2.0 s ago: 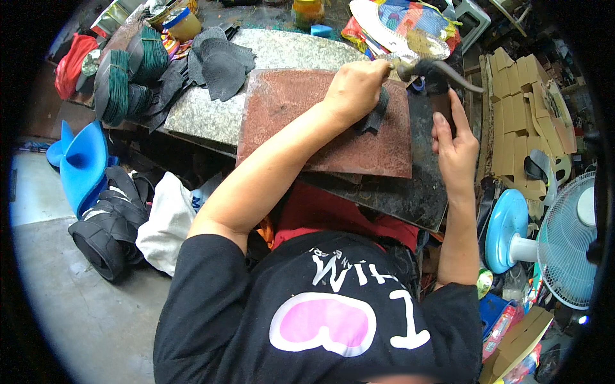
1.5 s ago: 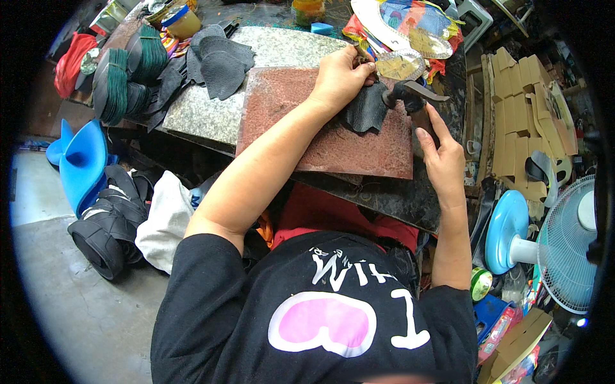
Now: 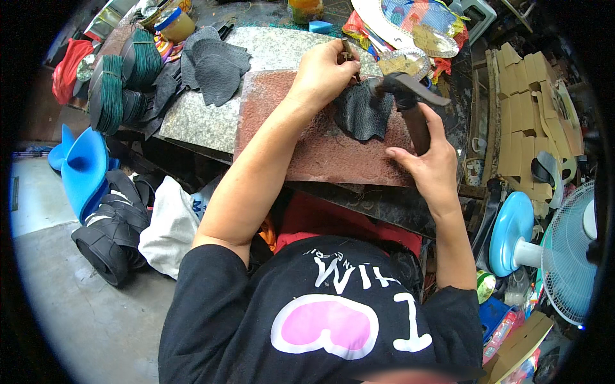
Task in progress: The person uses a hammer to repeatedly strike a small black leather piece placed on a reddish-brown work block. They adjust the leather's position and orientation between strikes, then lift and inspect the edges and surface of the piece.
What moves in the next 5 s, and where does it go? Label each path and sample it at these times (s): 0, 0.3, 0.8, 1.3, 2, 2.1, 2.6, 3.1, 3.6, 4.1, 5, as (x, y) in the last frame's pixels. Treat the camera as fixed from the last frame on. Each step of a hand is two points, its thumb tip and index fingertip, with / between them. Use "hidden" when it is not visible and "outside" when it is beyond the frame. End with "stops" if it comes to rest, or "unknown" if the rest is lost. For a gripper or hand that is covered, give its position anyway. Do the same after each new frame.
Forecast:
claw hammer with wooden handle: (409, 108) (411, 93) (394, 127) (423, 99) (415, 110) (415, 110) (459, 89) (418, 108) (418, 106) (444, 88) (567, 137)
small metal punch tool: (348, 52) (345, 50) (346, 52) (349, 52) (349, 54) (349, 53) (375, 63) (357, 55) (356, 56) (391, 62) (380, 61)
small black leather piece: (363, 111) (364, 104) (360, 117) (382, 116) stops
left hand: (356, 62)/(353, 61) (355, 62)/(352, 60) (357, 63)/(354, 62) (356, 61)/(352, 58) (363, 64)/(362, 61) (362, 64)/(361, 61) (374, 72)/(372, 62) (365, 63)/(362, 57) (367, 64)/(363, 60) (378, 75)/(381, 68) (378, 70)/(376, 64)
right hand: (394, 148)/(421, 108) (394, 126)/(423, 88) (399, 144)/(413, 120) (423, 123)/(433, 104) (420, 132)/(427, 109) (420, 132)/(427, 109) (462, 119)/(473, 86) (423, 130)/(429, 106) (426, 127)/(433, 105) (453, 111)/(462, 84) (537, 145)/(551, 107)

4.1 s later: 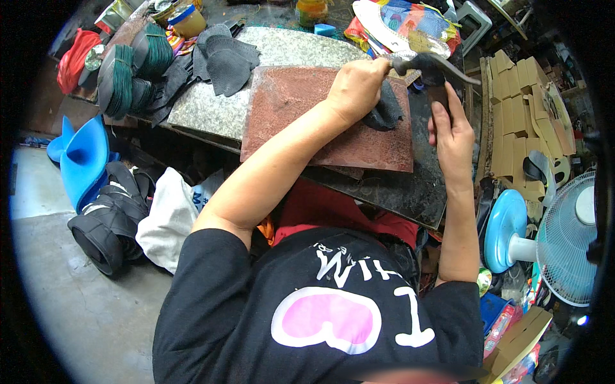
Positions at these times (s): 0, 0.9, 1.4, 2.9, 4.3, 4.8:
claw hammer with wooden handle: (435, 84) (545, 112) (418, 109) (545, 124) (435, 84) (419, 106)
small metal punch tool: (388, 62) (378, 62) (359, 52) (395, 63) (392, 63) (365, 54)
left hand: (376, 74)/(379, 67) (376, 70)/(374, 65) (368, 60)/(368, 60) (388, 76)/(386, 69) (385, 72)/(383, 65) (374, 62)/(369, 60)
right hand: (444, 103)/(452, 80) (518, 121)/(529, 89) (422, 131)/(430, 112) (511, 128)/(512, 105) (444, 105)/(455, 82) (424, 127)/(431, 108)

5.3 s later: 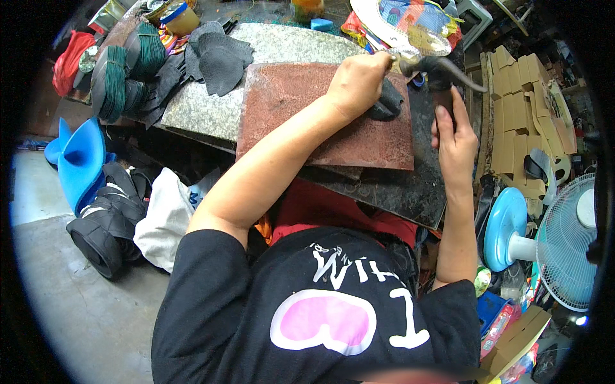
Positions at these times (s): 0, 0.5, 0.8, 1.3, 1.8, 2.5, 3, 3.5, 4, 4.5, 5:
claw hammer with wooden handle: (440, 86) (424, 104) (543, 117) (423, 106) (504, 97) (468, 95) (424, 108) (540, 119) (424, 112) (548, 137) (426, 116)
small metal punch tool: (392, 58) (365, 51) (389, 60) (364, 51) (400, 64) (380, 56) (375, 54) (389, 63) (369, 55) (401, 67) (376, 59)
left hand: (385, 69)/(383, 61) (375, 62)/(370, 58) (384, 70)/(383, 61) (374, 57)/(374, 55) (391, 74)/(389, 65) (385, 71)/(381, 61) (380, 63)/(379, 59) (389, 75)/(387, 64) (382, 64)/(380, 62) (395, 80)/(394, 72) (386, 70)/(383, 66)
right hand: (433, 109)/(442, 86) (433, 125)/(440, 106) (511, 119)/(519, 92) (426, 127)/(435, 108) (491, 127)/(482, 108) (469, 121)/(480, 97) (427, 128)/(435, 109) (513, 133)/(527, 102) (426, 135)/(435, 117) (506, 133)/(522, 107) (427, 137)/(436, 120)

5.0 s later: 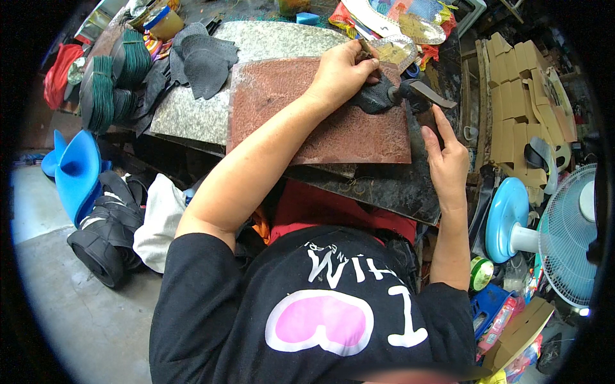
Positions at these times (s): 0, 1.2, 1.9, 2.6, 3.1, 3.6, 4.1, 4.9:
claw hammer with wooden handle: (421, 108) (548, 133) (422, 118) (471, 105) (446, 121) (450, 147) stops
small metal punch tool: (366, 50) (390, 61) (374, 59) (406, 73) (377, 55) (378, 57) (325, 25) (327, 26)
left hand: (377, 61)/(374, 57) (388, 75)/(387, 67) (382, 69)/(380, 65) (399, 83)/(398, 78) (386, 68)/(382, 63) (385, 67)/(382, 63) (337, 28)/(337, 26) (343, 32)/(343, 30)
right hand: (424, 130)/(432, 112) (523, 151)/(523, 120) (425, 142)/(434, 122) (473, 126)/(485, 105) (444, 142)/(455, 122) (395, 99)/(404, 103) (395, 104)/(407, 112) (402, 110)/(401, 102)

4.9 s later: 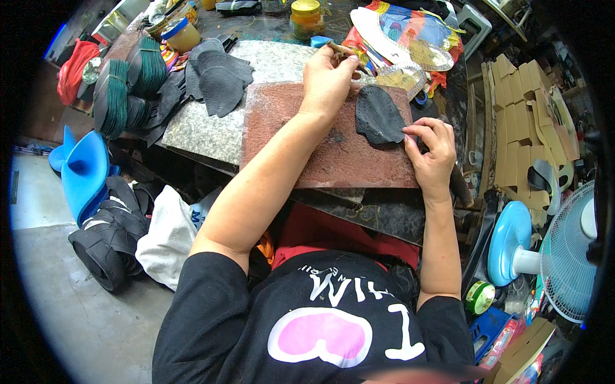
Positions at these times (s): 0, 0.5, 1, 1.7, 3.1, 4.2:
claw hammer with wooden handle: (455, 173) (439, 146) (493, 118) (438, 92) (426, 113) (443, 103)
small metal punch tool: (341, 52) (353, 62) (358, 61) (387, 70) (383, 67) (390, 71)
left hand: (356, 59)/(356, 56) (366, 70)/(365, 67) (366, 73)/(363, 69) (376, 79)/(377, 74) (383, 77)/(378, 69) (389, 79)/(386, 73)
right hand: (410, 137)/(410, 129) (443, 168)/(453, 153) (493, 146)/(499, 123) (440, 116)/(449, 90) (431, 128)/(438, 103) (442, 126)/(451, 101)

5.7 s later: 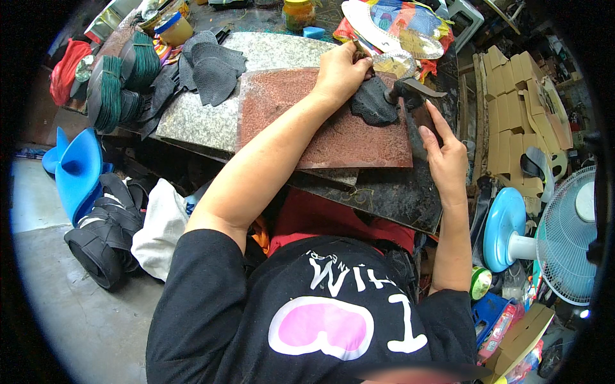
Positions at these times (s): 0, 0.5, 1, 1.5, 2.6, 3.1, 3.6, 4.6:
claw hammer with wooden handle: (415, 104) (434, 87) (430, 98) (428, 104) (420, 108) (497, 98) (434, 112) (451, 147)
small metal punch tool: (360, 51) (382, 60) (364, 52) (378, 56) (361, 52) (358, 49) (359, 46) (367, 42)
left hand: (369, 61)/(366, 58) (381, 69)/(378, 63) (371, 61)/(366, 57) (379, 65)/(376, 59) (373, 60)/(373, 58) (372, 57)/(371, 56) (369, 57)/(360, 53) (371, 54)/(365, 46)
right hand: (425, 129)/(433, 105) (432, 114)/(440, 94) (440, 124)/(449, 99) (428, 128)/(437, 104) (423, 133)/(431, 110) (486, 126)/(498, 99) (440, 134)/(443, 113) (399, 103)/(405, 103)

